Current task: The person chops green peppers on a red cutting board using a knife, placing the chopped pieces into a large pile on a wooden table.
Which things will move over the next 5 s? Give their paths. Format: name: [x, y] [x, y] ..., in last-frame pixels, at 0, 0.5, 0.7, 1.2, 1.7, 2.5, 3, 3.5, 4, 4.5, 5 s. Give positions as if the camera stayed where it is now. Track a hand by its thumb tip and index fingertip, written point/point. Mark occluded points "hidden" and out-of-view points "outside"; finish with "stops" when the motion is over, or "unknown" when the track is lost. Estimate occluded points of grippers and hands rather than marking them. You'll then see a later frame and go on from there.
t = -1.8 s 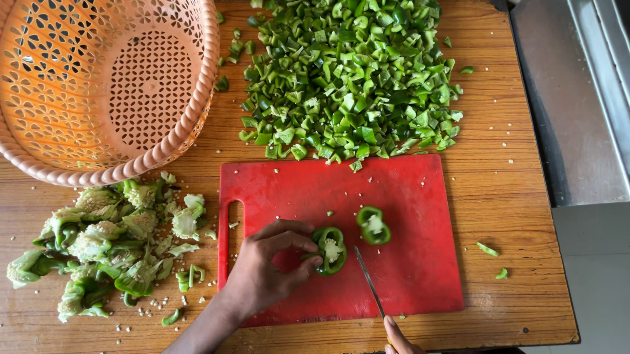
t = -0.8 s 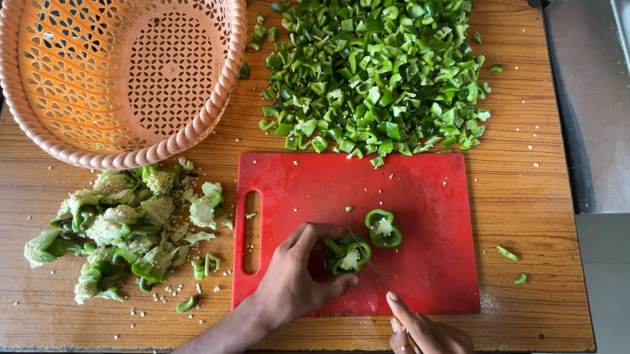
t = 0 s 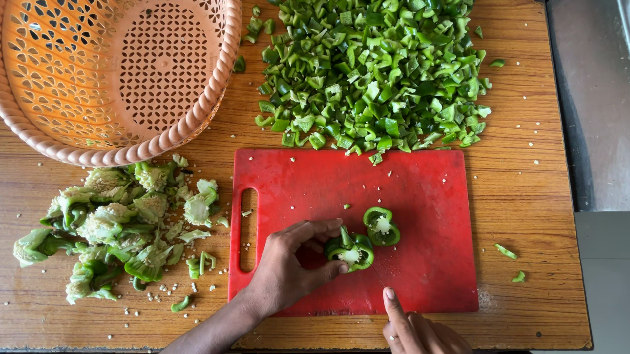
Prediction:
knife with yellow handle: [386, 285] [381, 282] [377, 272] [388, 296] [373, 282] [381, 203] stops
larger green pepper half: [350, 252] [351, 254] [355, 262] [365, 269] [359, 266] [352, 251] [250, 242] [172, 228] [157, 220] [150, 213] [127, 201]
left hand: [344, 270]/[339, 222] [345, 273]/[338, 230] [346, 281]/[348, 245] [354, 295]/[349, 254] [356, 295]/[355, 252] [342, 287]/[341, 247] [218, 275]/[209, 252] [122, 262]/[126, 193] [105, 254]/[100, 190] [106, 239]/[93, 185] [99, 222]/[83, 171]
right hand: [408, 315]/[392, 290] [401, 320]/[387, 289] [403, 317]/[386, 284] [407, 325]/[402, 309] [394, 316]/[385, 297] [351, 297]/[371, 262] [241, 272]/[228, 234] [166, 257]/[157, 215] [137, 252]/[130, 218] [154, 230]/[142, 199] [163, 224]/[176, 198]

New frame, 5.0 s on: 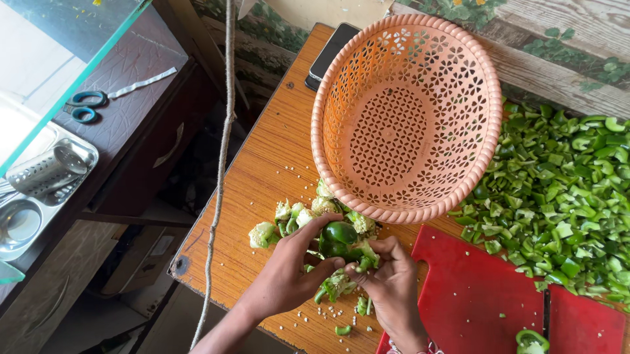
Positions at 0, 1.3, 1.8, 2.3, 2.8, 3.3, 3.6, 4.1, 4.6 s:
knife with yellow handle: [546, 329] [546, 329] outside outside outside outside outside outside outside
larger green pepper half: [339, 241] outside outside stops
smaller green pepper half: [533, 343] [533, 343] [533, 343] outside outside outside outside outside outside
left hand: [342, 263]/[342, 216] outside outside outside outside outside outside outside outside
right hand: [349, 268]/[366, 252] outside outside outside outside outside outside outside outside

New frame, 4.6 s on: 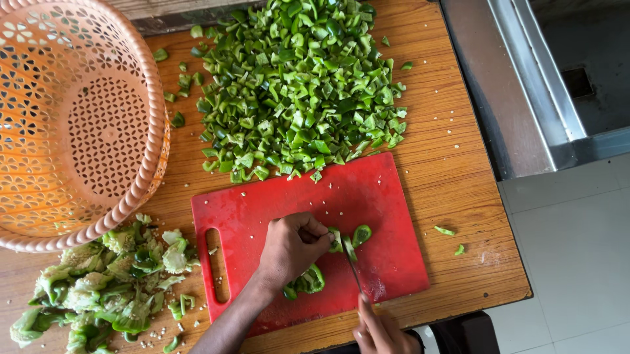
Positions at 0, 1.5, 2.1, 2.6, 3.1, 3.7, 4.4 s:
knife with yellow handle: [359, 287] [361, 299] [386, 246] [379, 228] [388, 226] [389, 261] [390, 283]
smaller green pepper half: [337, 240] [345, 238] [361, 229] [347, 242] [342, 238] [357, 228] [354, 231]
left hand: [329, 236]/[323, 235] [329, 239]/[324, 230] [361, 234]/[375, 221] [360, 224]/[371, 229] [331, 249]/[364, 230] [356, 238]/[355, 232] [351, 236]/[356, 231]
right hand: [365, 322]/[363, 295] [366, 332]/[367, 309] [365, 274]/[394, 242] [363, 251]/[393, 222] [364, 249]/[397, 220] [387, 288]/[394, 259] [394, 313]/[394, 286]

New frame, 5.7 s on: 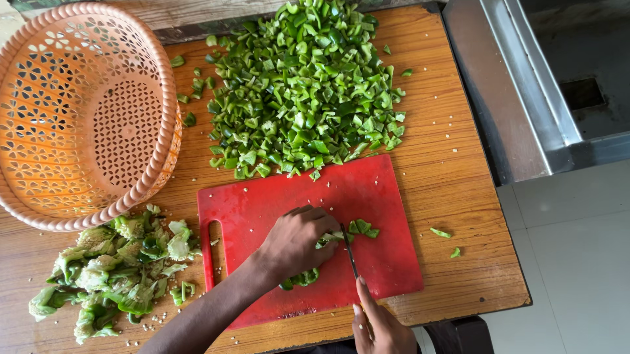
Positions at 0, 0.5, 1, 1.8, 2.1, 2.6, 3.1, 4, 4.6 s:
knife with yellow handle: [356, 275] [361, 282] [357, 274] [344, 274] [343, 276] [345, 271] [342, 275] [343, 297] [349, 294]
smaller green pepper half: [337, 235] [329, 237] [335, 239] [329, 237] [329, 236] [327, 237] [328, 237] [326, 245] [327, 246]
left hand: [333, 244]/[335, 229] [329, 250]/[331, 222] [328, 245]/[329, 236] [321, 246]/[321, 237] [318, 246]/[314, 243] [311, 252]/[308, 240] [317, 238]/[313, 238] [311, 261]/[304, 249] [306, 259]/[301, 251]
right hand: [360, 310]/[363, 280] [364, 318]/[367, 288] [357, 309]/[361, 277] [348, 310]/[350, 280] [345, 310]/[348, 281] [347, 304]/[349, 275] [350, 315]/[347, 281] [361, 339]/[352, 311] [356, 327]/[353, 307]

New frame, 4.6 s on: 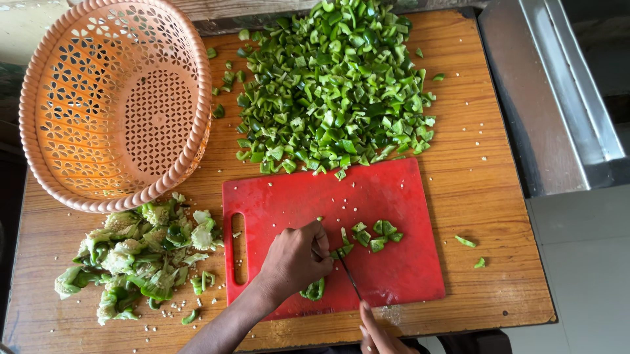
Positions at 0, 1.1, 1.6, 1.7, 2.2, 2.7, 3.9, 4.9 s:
knife with yellow handle: [358, 295] [359, 298] [346, 298] [341, 293] [347, 313] [346, 326] [336, 313] [321, 302]
larger green pepper half: [313, 288] [313, 288] [320, 275] [321, 275] [325, 274] [319, 276] [321, 277] [317, 287]
smaller green pepper half: [346, 244] [360, 235] stops
left hand: [322, 257]/[318, 248] [288, 271]/[296, 238] [302, 298]/[299, 259] [304, 299]/[301, 260] [302, 298]/[301, 258] [303, 298]/[297, 257] [305, 299]/[294, 262] [302, 307]/[290, 272]
right hand: [364, 329]/[362, 308] [370, 343]/[364, 317] [353, 335]/[351, 310] [352, 330]/[346, 305] [354, 349]/[349, 324] outside/[343, 334] [344, 350]/[339, 324] [324, 336]/[322, 305]

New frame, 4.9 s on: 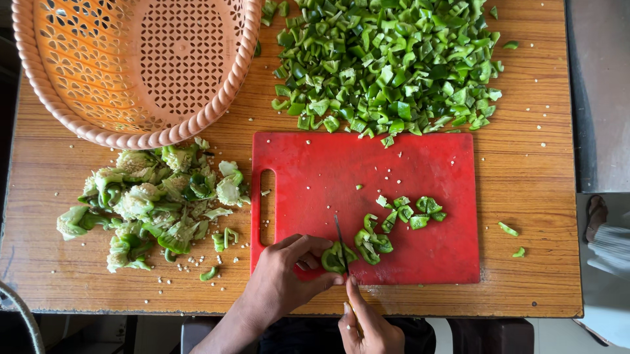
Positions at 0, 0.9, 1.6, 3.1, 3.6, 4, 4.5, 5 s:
knife with yellow handle: [348, 274] [355, 286] [341, 278] [344, 297] [345, 319] [404, 295] [407, 294] [386, 273]
larger green pepper half: [340, 257] [325, 263] [326, 256] [333, 258] [339, 260] [354, 250] [368, 244] [343, 227]
left hand: [341, 282]/[327, 244] [330, 286]/[318, 241] [323, 280]/[316, 243] [321, 277]/[308, 251] [319, 287]/[310, 248] [345, 309]/[353, 242] [347, 299]/[382, 267] [373, 249]/[365, 218]
right hand: [349, 308]/[352, 278] [361, 322]/[360, 296] [343, 311]/[343, 283] [352, 329]/[349, 304] [359, 346]/[351, 328] [402, 337]/[414, 313] [405, 327]/[418, 304] [393, 303]/[396, 277]

